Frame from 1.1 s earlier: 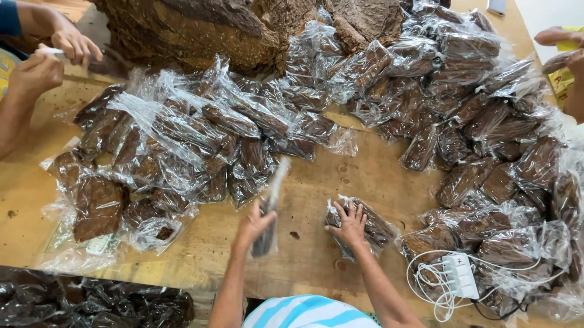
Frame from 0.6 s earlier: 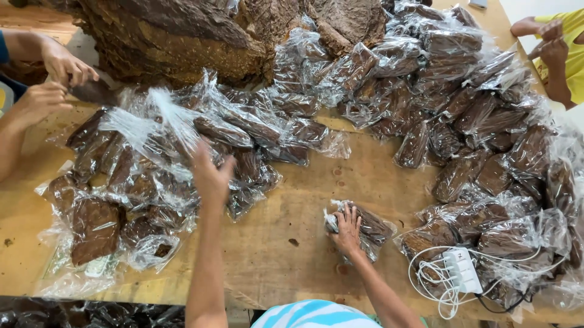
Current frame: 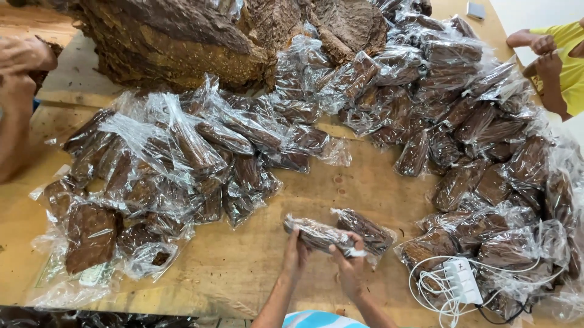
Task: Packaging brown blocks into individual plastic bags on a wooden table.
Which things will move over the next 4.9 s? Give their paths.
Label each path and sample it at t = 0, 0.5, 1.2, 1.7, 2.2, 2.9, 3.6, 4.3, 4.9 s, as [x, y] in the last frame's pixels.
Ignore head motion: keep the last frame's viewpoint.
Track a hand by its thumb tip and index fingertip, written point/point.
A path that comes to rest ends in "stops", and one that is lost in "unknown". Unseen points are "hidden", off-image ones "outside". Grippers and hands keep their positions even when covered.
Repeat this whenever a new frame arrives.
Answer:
brown block in clear plastic bag: [321, 236] [309, 234] [315, 243] [326, 250] [330, 253] [325, 267] [330, 257] [329, 270] [222, 183]
left hand: [295, 226]/[306, 222] [288, 233]/[304, 236] [322, 244]/[323, 237] [329, 243]/[327, 241] [334, 245]/[333, 242] [334, 244]/[332, 246] [337, 248]/[335, 247] [340, 266]/[335, 232] [246, 161]/[210, 155]
right hand: [332, 247]/[342, 234] [338, 242]/[338, 232] [324, 245]/[325, 241] [333, 245]/[334, 240] [341, 245]/[339, 248] [342, 245]/[340, 248] [327, 265]/[326, 233] [354, 225]/[349, 219] [331, 240]/[345, 208]

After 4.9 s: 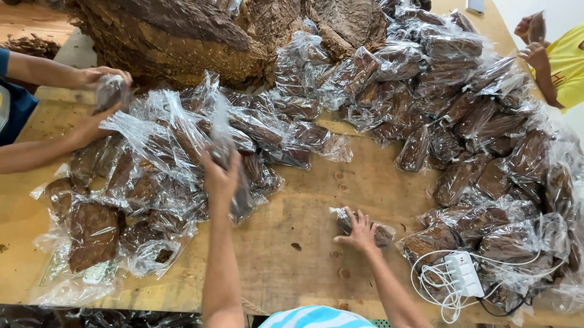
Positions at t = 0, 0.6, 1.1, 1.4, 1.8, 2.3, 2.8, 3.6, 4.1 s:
brown block in clear plastic bag: [231, 179] [218, 185] [218, 185] [218, 185] [190, 215] [185, 162] [187, 142] stops
brown block in clear plastic bag: [367, 229] [342, 245] [328, 278] [315, 287] [281, 277] [279, 266] [280, 263] [303, 286] [309, 291]
left hand: [250, 158]/[214, 153] [248, 178]/[233, 162] [336, 278]/[324, 254] [327, 290]/[320, 260] [231, 243]/[197, 216] [213, 188]/[188, 172] [281, 220]/[285, 217] [309, 261]/[315, 257] [315, 256]/[313, 257]
right hand: [335, 236]/[348, 205] [333, 220]/[334, 215] [336, 250]/[332, 245] [329, 259]/[328, 257] [310, 248]/[309, 243] [311, 250]/[311, 246] [303, 249]/[305, 249] [312, 260]/[314, 258] [318, 259]/[320, 258]

